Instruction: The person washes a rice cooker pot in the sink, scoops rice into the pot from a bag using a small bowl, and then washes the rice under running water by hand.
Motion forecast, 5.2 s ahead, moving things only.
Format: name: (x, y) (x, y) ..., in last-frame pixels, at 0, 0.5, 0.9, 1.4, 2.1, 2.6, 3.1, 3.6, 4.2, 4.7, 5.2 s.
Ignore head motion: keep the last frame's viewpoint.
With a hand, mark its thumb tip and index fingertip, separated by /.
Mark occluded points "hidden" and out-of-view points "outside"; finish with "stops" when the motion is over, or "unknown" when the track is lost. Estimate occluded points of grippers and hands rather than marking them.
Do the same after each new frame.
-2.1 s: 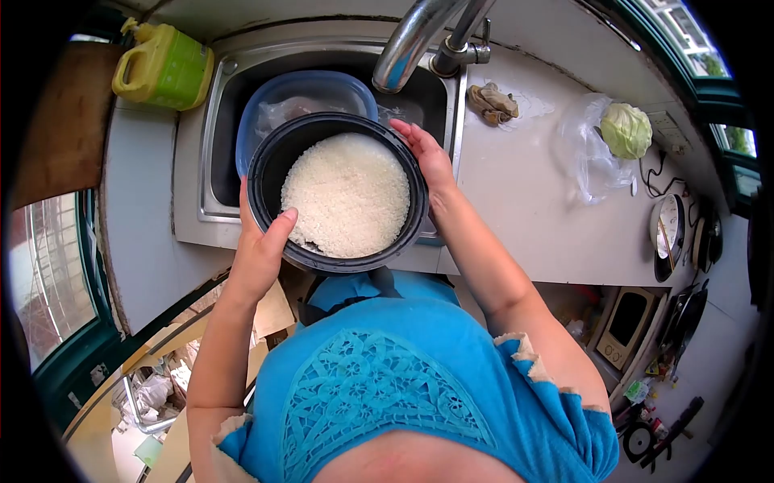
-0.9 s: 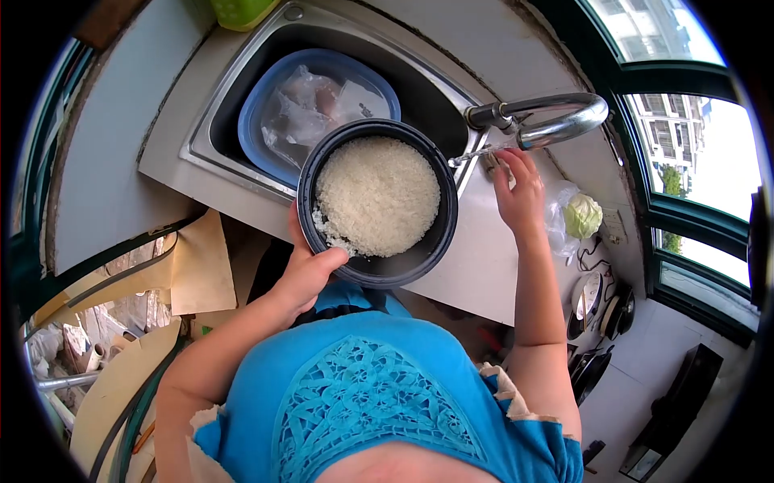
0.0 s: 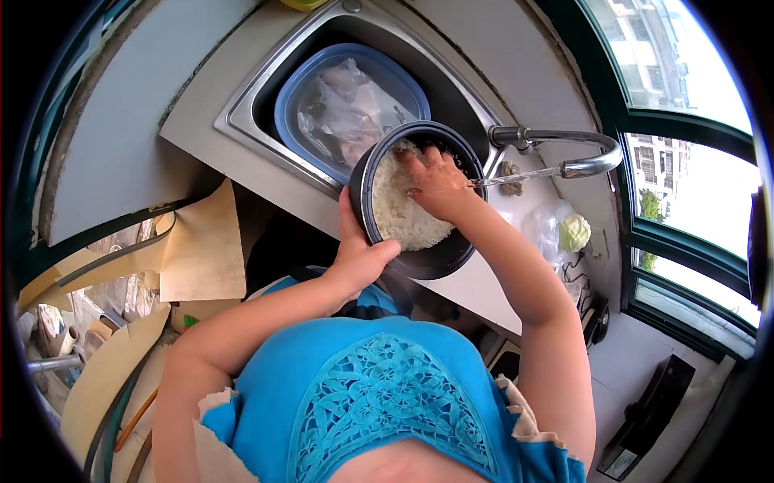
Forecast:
black rice cooker pot with rice: (417, 200) (424, 201) (427, 202) (426, 200) (428, 202) (427, 199) (433, 199) (420, 197) (429, 197) stops
left hand: (393, 241)/(348, 191) (392, 240)/(350, 191) (397, 241)/(357, 189) (397, 241)/(352, 192) (399, 240)/(356, 191) (400, 235)/(355, 187) (404, 239)/(359, 188) (383, 242)/(373, 211) (394, 239)/(383, 210) (400, 239)/(389, 210) (396, 241)/(379, 203)
right hand: (415, 192)/(406, 155) (419, 241)/(399, 205) (418, 248)/(402, 224) (419, 208)/(432, 199) (397, 215)/(396, 214) (419, 149)/(414, 150) (429, 228)/(419, 200) (364, 215)/(357, 193) (413, 200)/(424, 182) (426, 167)/(429, 137) (384, 199)/(378, 184)

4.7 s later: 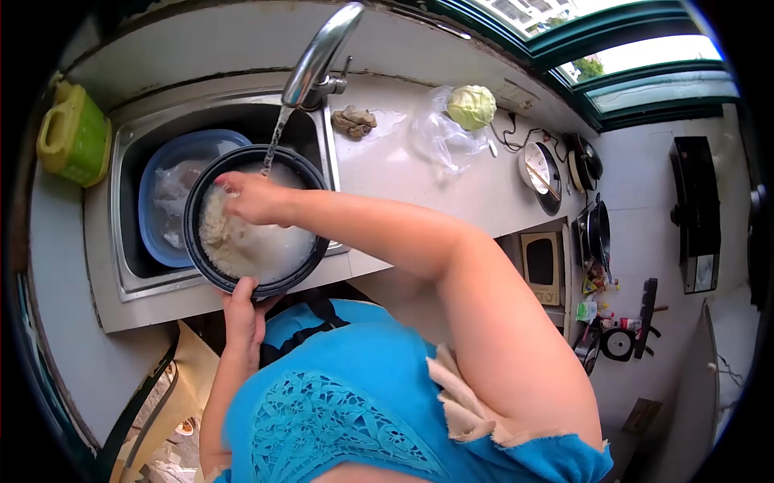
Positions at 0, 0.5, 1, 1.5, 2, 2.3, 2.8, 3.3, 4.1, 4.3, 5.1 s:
chrome gooseneck faucet: (321, 58) (321, 58) (321, 58) (321, 58) (321, 58) (321, 58) (321, 58) (321, 58) (303, 50) (315, 15) (352, 53)
left hand: (252, 280)/(241, 260) (254, 284)/(232, 261) (253, 285)/(223, 263) (255, 287)/(216, 266) (250, 283)/(215, 263) (250, 283)/(216, 262) (253, 283)/(212, 266) (252, 284)/(225, 260) (251, 283)/(239, 263) (252, 286)/(244, 267) (227, 296)/(209, 266)
right hand: (228, 208)/(220, 180) (233, 254)/(236, 239) (216, 190)/(230, 190) (288, 266)/(282, 266) (259, 228)/(265, 225) (226, 248)/(230, 251) (246, 158)/(248, 182) (284, 216)/(265, 206) (311, 42)/(302, 62) (246, 10)/(249, 45) (313, 150)/(283, 139)

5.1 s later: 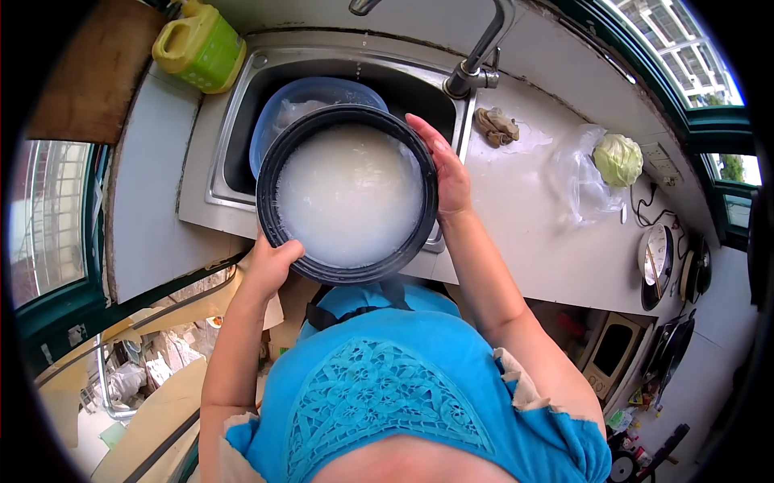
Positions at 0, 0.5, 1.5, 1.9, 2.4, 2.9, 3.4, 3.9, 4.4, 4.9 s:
left hand: (296, 244)/(294, 209) (277, 239)/(268, 181) (294, 208)/(281, 143) (302, 200)/(286, 132) (315, 189)/(293, 127) (311, 175)/(287, 118) (318, 172)/(288, 116) (324, 165)/(293, 116) (327, 161)/(295, 114) (334, 160)/(300, 115)
right hand: (436, 141)/(410, 118) (425, 146)/(402, 130) (422, 145)/(407, 134) (423, 146)/(407, 135) (422, 146)/(404, 136) (420, 147)/(403, 138) (418, 150)/(401, 141) (418, 152)/(400, 143) stops

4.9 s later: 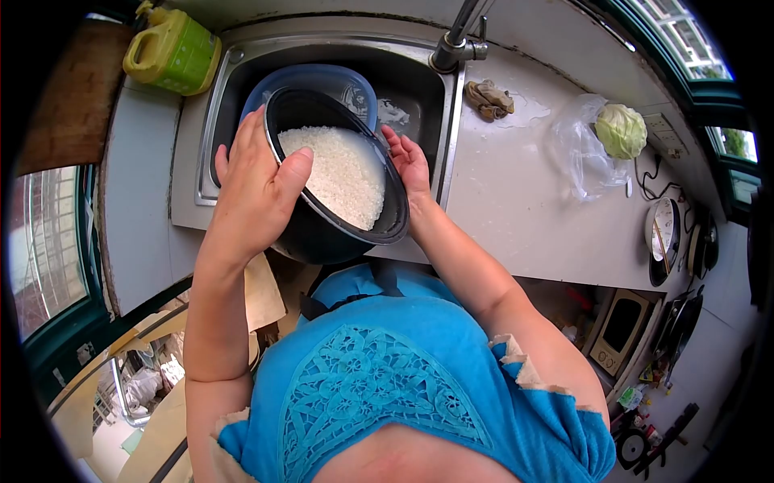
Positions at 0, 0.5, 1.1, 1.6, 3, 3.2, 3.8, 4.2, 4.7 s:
black rice cooker pot with rice: (333, 176) (333, 178) (333, 180) (327, 191) (329, 197) (319, 203) (325, 198) stops
left hand: (305, 154)/(268, 109) (309, 158)/(266, 115) (308, 158)/(264, 121) (297, 243)/(277, 200) (312, 253)/(284, 216) (312, 258)/(288, 226) (317, 258)/(299, 229) stops
right hand: (401, 136)/(382, 129) (399, 140)/(379, 134) (397, 144)/(376, 138) (365, 124)/(359, 100) (452, 109)/(455, 93) (364, 195)/(361, 161) (309, 215)/(288, 209) (368, 233)/(348, 208) (368, 227)/(353, 219)

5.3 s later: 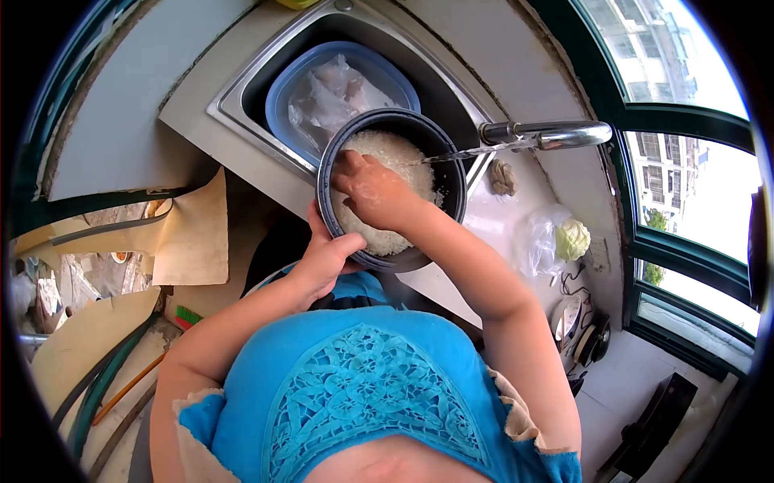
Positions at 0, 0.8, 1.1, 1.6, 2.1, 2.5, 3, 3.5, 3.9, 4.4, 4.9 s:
left hand: (362, 240)/(332, 199) (360, 242)/(335, 200) (360, 240)/(340, 202) (361, 240)/(342, 202) (360, 239)/(342, 205) (359, 239)/(342, 204) (361, 238)/(335, 197) (362, 240)/(342, 201) (361, 240)/(344, 204) stops
right hand: (358, 193)/(342, 181) (399, 252)/(384, 255) (399, 207)/(391, 190) (395, 160)/(395, 148) (407, 242)/(396, 246) (402, 234)/(384, 224) (413, 214)/(411, 193) (391, 183)/(382, 168) (404, 190)/(402, 184) (411, 237)/(401, 237) (387, 239)/(371, 235)

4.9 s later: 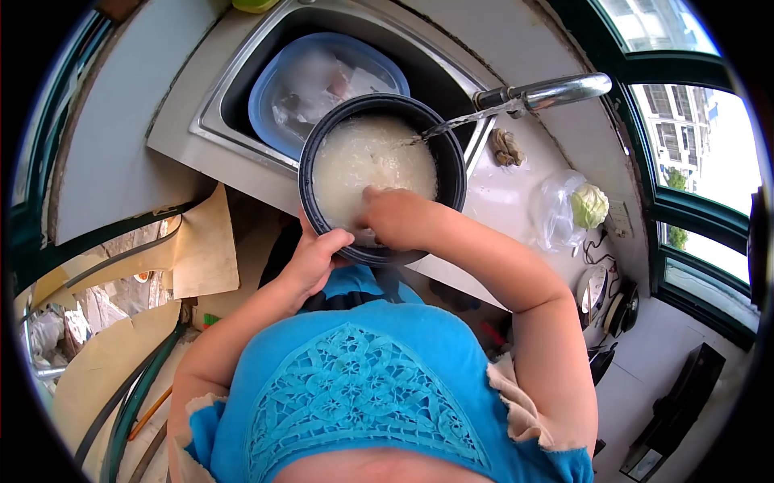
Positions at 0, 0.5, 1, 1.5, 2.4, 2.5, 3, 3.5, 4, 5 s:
black rice cooker pot with rice: (382, 180) (381, 180) (381, 180) (381, 180) (383, 179) (383, 177) (377, 169) (376, 166) (375, 163) (379, 160)
left hand: (348, 235)/(337, 199) (348, 236)/(333, 196) (347, 236)/(325, 196) (346, 237)/(331, 199) (347, 229)/(348, 207) (347, 226)/(350, 208) (340, 222)/(345, 208) (347, 220)/(337, 191) (349, 216)/(322, 183) (352, 211)/(354, 193)
right hand: (381, 228)/(366, 226) (358, 236)/(342, 218) (367, 182)/(359, 164) (378, 241)/(367, 237) (432, 138)/(417, 126) (434, 162)/(427, 148) (540, 118)/(538, 112) (532, 99)/(530, 96) stops

